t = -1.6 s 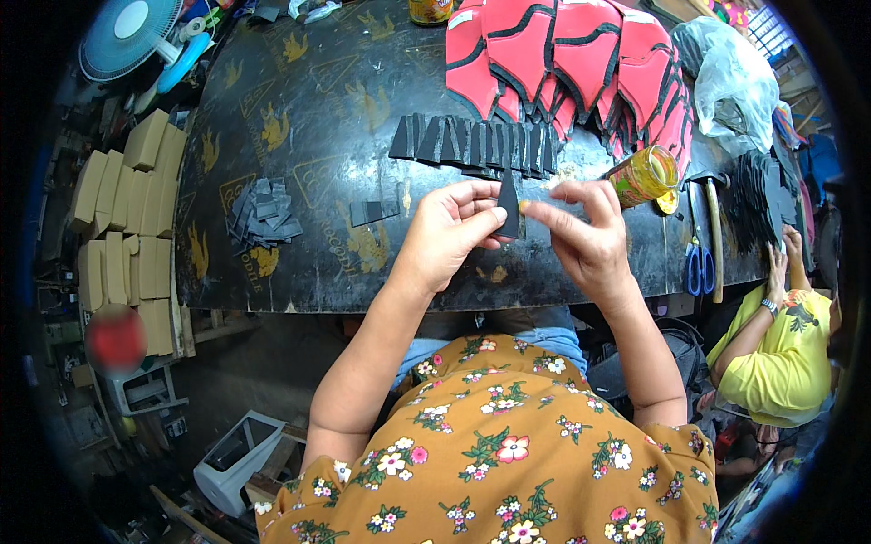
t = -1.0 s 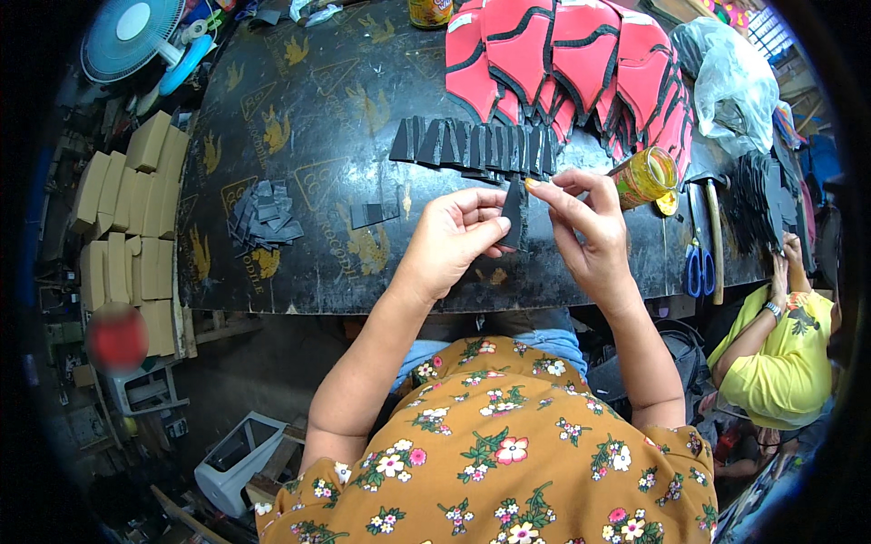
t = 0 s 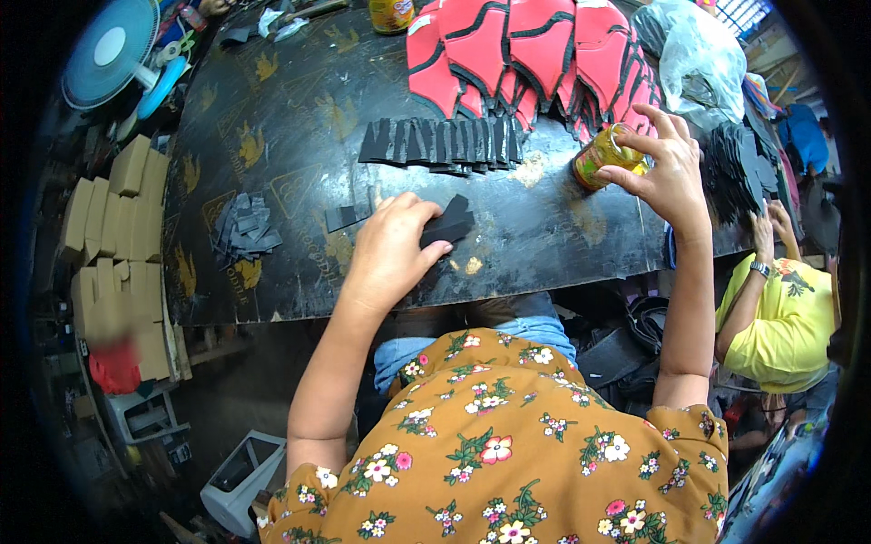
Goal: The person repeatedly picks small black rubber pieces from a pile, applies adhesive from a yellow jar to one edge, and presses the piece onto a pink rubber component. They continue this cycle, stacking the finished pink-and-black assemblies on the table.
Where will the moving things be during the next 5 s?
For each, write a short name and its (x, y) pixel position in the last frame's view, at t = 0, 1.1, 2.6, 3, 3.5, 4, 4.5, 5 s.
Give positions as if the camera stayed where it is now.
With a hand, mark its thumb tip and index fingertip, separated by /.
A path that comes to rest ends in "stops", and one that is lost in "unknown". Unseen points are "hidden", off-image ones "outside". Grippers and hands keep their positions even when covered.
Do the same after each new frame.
black tapered rubber piece: (446, 231) (475, 211) hidden hidden hidden hidden hidden hidden
black tapered rubber piece: hidden hidden (451, 228) (438, 233) (504, 206) (513, 215) (509, 201) (504, 126)
left hand: (441, 245)/(434, 217) (466, 202)/(476, 186) (447, 248)/(443, 218) (438, 240)/(439, 220) (490, 207)/(491, 186) (501, 212)/(508, 192) (494, 199)/(496, 180) (501, 133)/(493, 114)
right hand: (608, 177)/(628, 143) (514, 201)/(482, 175) (535, 238)/(537, 204) (600, 178)/(617, 143) (611, 222)/(612, 195) (554, 227)/(522, 205) (557, 242)/(533, 222) (555, 254)/(544, 230)

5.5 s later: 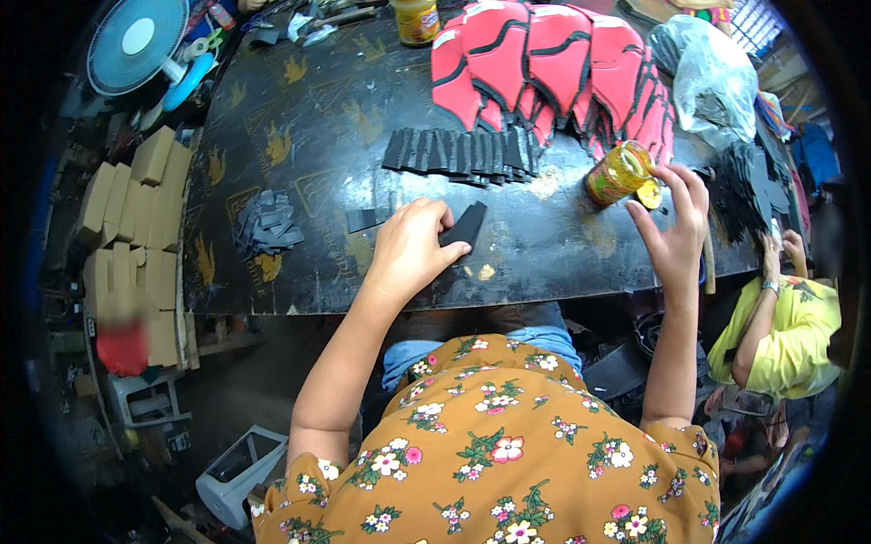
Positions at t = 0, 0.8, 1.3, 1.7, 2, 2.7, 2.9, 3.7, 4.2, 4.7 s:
black tapered rubber piece: (464, 227) (491, 211) (521, 217) (516, 213) (513, 203) (484, 145) hidden hidden hidden hidden
black tapered rubber piece: hidden hidden hidden hidden hidden (461, 238) (461, 238) (515, 211) (530, 216) (468, 136)
left hand: (463, 248)/(441, 229) (483, 216)/(486, 197) (513, 220)/(519, 203) (511, 218)/(522, 203) (507, 206)/(514, 191) (488, 149)/(478, 135) (446, 229)/(445, 208) (506, 216)/(508, 196) (519, 218)/(523, 199) (463, 136)/(458, 127)
right hand: (633, 205)/(655, 171) (637, 207)/(652, 189) (554, 219)/(532, 192) (559, 232)/(534, 211) (553, 238)/(527, 216) (555, 269)/(552, 245) (611, 225)/(629, 196) (632, 227)/(639, 194) (565, 228)/(538, 198) (571, 261)/(559, 238)

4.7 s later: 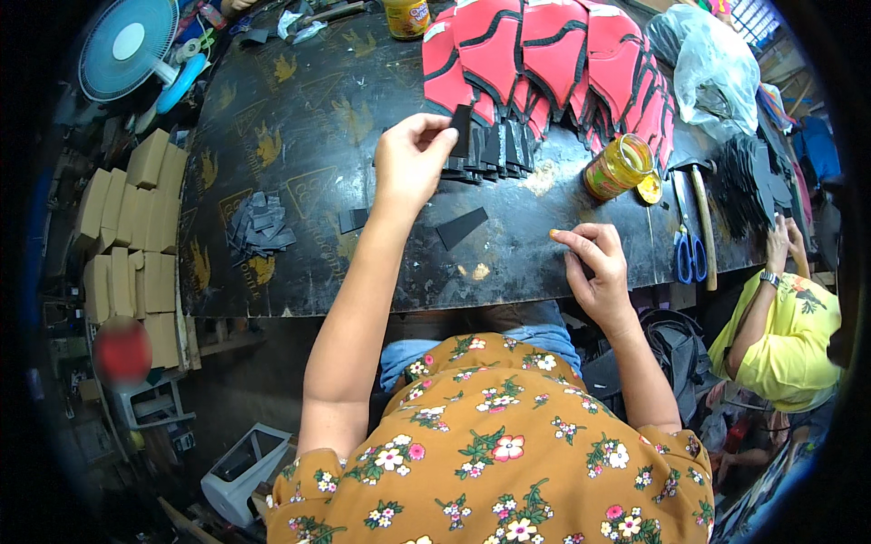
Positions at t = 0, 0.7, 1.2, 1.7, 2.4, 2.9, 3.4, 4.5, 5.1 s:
black tapered rubber piece: (461, 227) (466, 225) (488, 209) (518, 216) (513, 203) (473, 136) hidden hidden hidden
black tapered rubber piece: (354, 219) (354, 219) (354, 219) (354, 219) (354, 219) (354, 219) (354, 219) (489, 257) (485, 240)
left hand: (455, 131)/(450, 122) (456, 243)/(455, 218) (484, 215)/(483, 185) (511, 216)/(513, 188) (505, 202)/(507, 178) (470, 141)/(464, 130) (363, 222)/(354, 197) (481, 250)/(487, 226) (478, 237)/(488, 215)
right hand: (568, 258)/(555, 235) (622, 194)/(645, 157) (647, 181)/(667, 159) (555, 209)/(530, 177) (551, 241)/(523, 223) (555, 264)/(546, 236) (610, 225)/(625, 192) (563, 254)/(542, 228) (541, 274)/(508, 260)

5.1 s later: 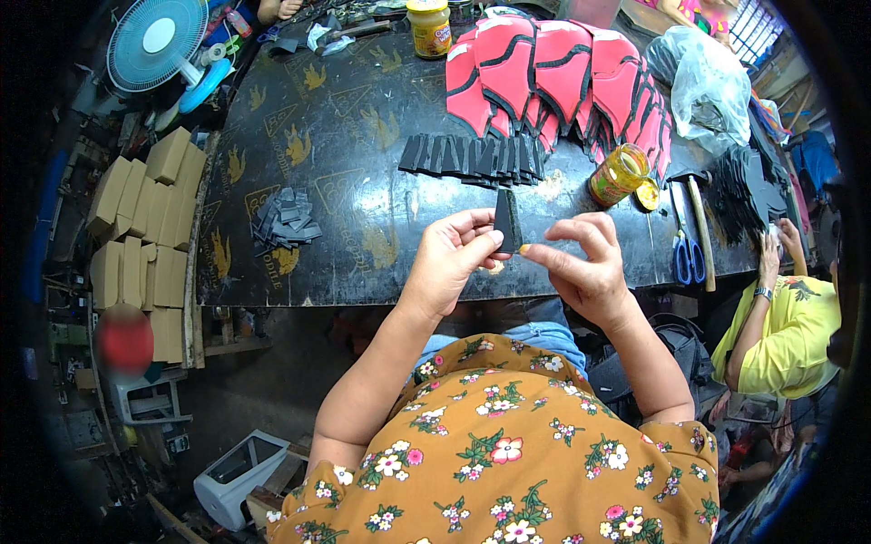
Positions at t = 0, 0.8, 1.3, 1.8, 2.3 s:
black tapered rubber piece: (506, 223) (479, 147) hidden hidden hidden
left hand: (496, 232)/(503, 214) (481, 161)/(476, 149) (255, 187)/(228, 179) (405, 186)/(387, 141) (287, 212)/(246, 202)
right hand: (551, 266)/(523, 248) (552, 264)/(549, 228) (549, 263)/(552, 223) (521, 195)/(546, 128) (540, 212)/(566, 155)

